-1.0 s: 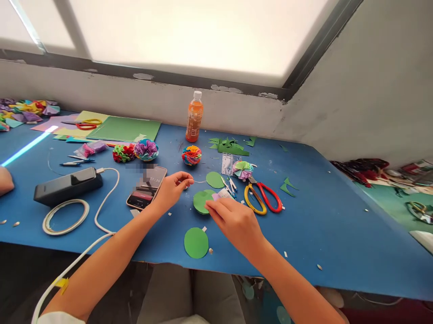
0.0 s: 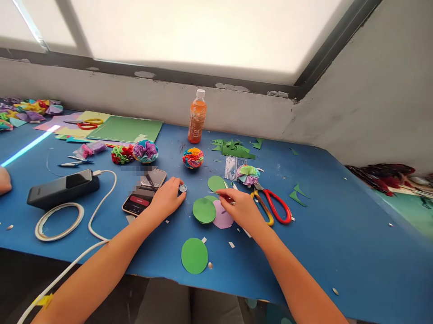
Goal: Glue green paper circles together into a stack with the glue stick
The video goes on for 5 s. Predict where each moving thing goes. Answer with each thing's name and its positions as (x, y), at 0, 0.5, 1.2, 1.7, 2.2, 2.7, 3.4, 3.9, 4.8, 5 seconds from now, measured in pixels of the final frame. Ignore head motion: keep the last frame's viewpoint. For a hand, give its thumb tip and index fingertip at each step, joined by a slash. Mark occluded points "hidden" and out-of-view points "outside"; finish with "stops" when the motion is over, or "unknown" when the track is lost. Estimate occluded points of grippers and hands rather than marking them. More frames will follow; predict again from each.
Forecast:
stack of paper circles with green top: (204, 210) (205, 204) (195, 194) (201, 209) stops
small white cap: (183, 188) (183, 188) (183, 188) (189, 189) (196, 189) (206, 203) (207, 209) (205, 208) (194, 194) (190, 192)
thin white stick: (212, 192) (215, 195) (215, 197) (214, 198) (213, 201) hidden hidden hidden (208, 205) (205, 209)
left hand: (185, 191)/(183, 183) (203, 215)/(209, 192) (212, 228)/(202, 186) (194, 191)/(190, 176) (195, 193)/(196, 185) (203, 205)/(210, 198) (204, 211)/(211, 206) (204, 211)/(208, 209) (195, 198)/(196, 191) (190, 195)/(191, 188)
right hand: (222, 197)/(214, 193) (223, 197)/(216, 194) (221, 195)/(215, 190) (221, 197)/(218, 201) (219, 201)/(216, 205) (219, 204)/(216, 209) (221, 214)/(217, 224) (219, 216)/(213, 223) (217, 205)/(212, 206) (211, 206)/(207, 206)

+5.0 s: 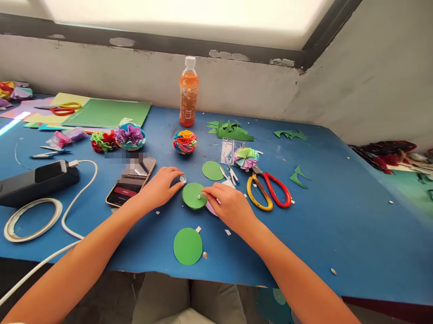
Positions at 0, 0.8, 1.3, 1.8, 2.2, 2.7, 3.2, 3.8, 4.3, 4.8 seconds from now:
green and white glue stick: (229, 184) (229, 184) (239, 205) (225, 180) (213, 186) (215, 185) (213, 185) (202, 184) (197, 182) (210, 179)
thin white stick: (200, 196) (202, 196) (198, 191) (198, 190) (197, 188) (196, 189) (194, 188) (193, 183) hidden hidden
left hand: (183, 182)/(185, 175) (199, 197)/(202, 196) (195, 191)/(200, 188) (199, 186)/(198, 188) (196, 186)/(196, 187) (195, 185)/(195, 186) (193, 181)/(193, 183) (190, 181)/(190, 183) (185, 171)/(187, 171) (183, 168)/(185, 168)
right hand: (206, 193)/(202, 193) (206, 195)/(204, 195) (228, 191)/(237, 189) (224, 185)/(228, 167) (209, 192)/(218, 175) (211, 192)/(221, 175) (210, 191)/(219, 174) (200, 189)/(206, 173) (199, 185)/(199, 167) (210, 184)/(211, 167)

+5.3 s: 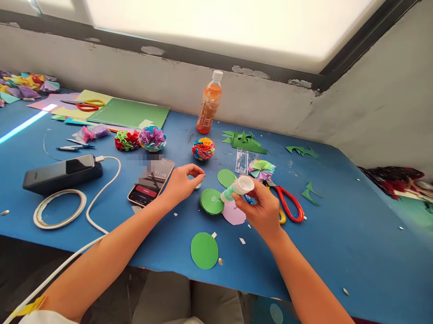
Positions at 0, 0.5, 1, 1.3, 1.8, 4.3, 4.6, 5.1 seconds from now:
green and white glue stick: (236, 189) (226, 191) (240, 194) (230, 194) (241, 203) hidden (242, 191) (225, 195)
left hand: (203, 175)/(203, 175) (198, 175)/(199, 175) (206, 212)/(222, 188) (212, 221)/(221, 190) (213, 220)/(222, 188) (214, 217)/(221, 178) stops
right hand: (234, 193)/(237, 177) (226, 195)/(230, 179) (237, 197)/(239, 182) (229, 198)/(232, 182) (239, 202)/(240, 190) unknown

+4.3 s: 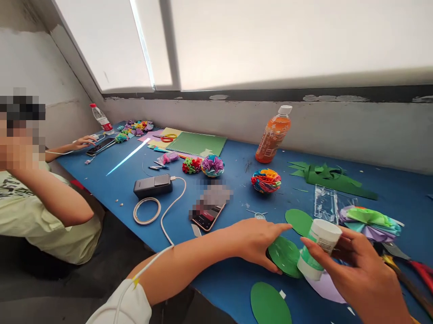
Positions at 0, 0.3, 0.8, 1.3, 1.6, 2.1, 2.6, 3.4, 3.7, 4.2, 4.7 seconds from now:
green and white glue stick: hidden (331, 252) (301, 249) (315, 251) (310, 249) (320, 255) (309, 267) (321, 266) (323, 267) (358, 264) (376, 258)
stack of paper circles with green top: (286, 256) (285, 259) (285, 261) (286, 264) stops
green paper circle: (270, 305) (270, 305) (270, 305) (270, 305) (270, 305) (270, 305) (270, 305) outside outside (296, 262) (298, 266)
left hand: (283, 275)/(292, 225) (278, 276)/(290, 228) (279, 277)/(288, 225) (278, 279)/(288, 221) (278, 279)/(288, 221) (279, 280)/(285, 218) (274, 282)/(273, 237) (271, 323)/(275, 304) (268, 323)/(274, 310) (279, 243)/(276, 245) (285, 244)/(280, 243)

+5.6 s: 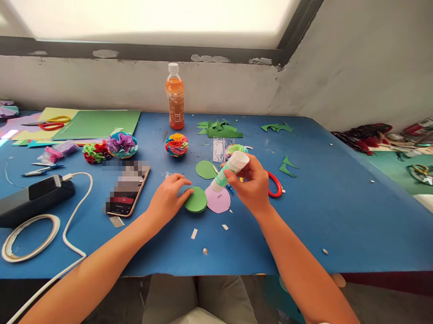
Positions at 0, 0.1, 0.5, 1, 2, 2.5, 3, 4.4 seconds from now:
green and white glue stick: (229, 172) (231, 171) (243, 160) (212, 178) (213, 189) (213, 193) (218, 182) (222, 191)
stack of paper circles with green top: (196, 202) (196, 201) (195, 201) (195, 200) (189, 186) (189, 192) stops
green paper circle: (196, 199) (196, 198) (195, 199) (194, 198) (191, 186) (191, 191) stops
left hand: (194, 191)/(193, 185) (203, 209)/(200, 185) (210, 234)/(206, 193) (198, 217)/(189, 175) (191, 201)/(185, 172) (194, 211)/(185, 178) (194, 212)/(186, 182) (188, 213)/(186, 173)
right hand: (224, 169)/(231, 158) (226, 168)/(234, 157) (244, 156)/(249, 148) (214, 174)/(221, 167) (211, 198)/(202, 187) (210, 195)/(209, 185) (214, 185)/(215, 175) (225, 189)/(214, 187)

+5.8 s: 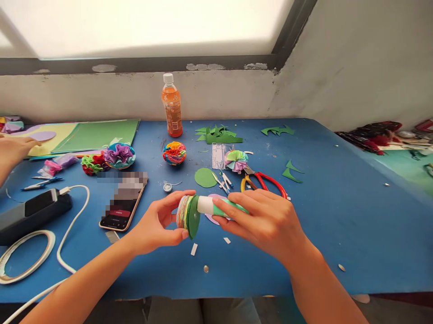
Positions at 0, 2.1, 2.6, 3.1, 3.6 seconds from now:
green and white glue stick: (222, 208) (290, 157) stops
stack of paper circles with green top: (189, 216) (159, 172) stops
green paper circle: (194, 216) (159, 171) stops
left hand: (191, 232)/(195, 193) (167, 178)/(157, 160) (173, 185)/(167, 179) (179, 186)/(174, 183) (176, 185)/(176, 184)
right hand: (217, 214)/(217, 205) (270, 154)/(291, 144) (214, 173)/(215, 165) (202, 179)/(200, 169) (203, 177)/(199, 170)

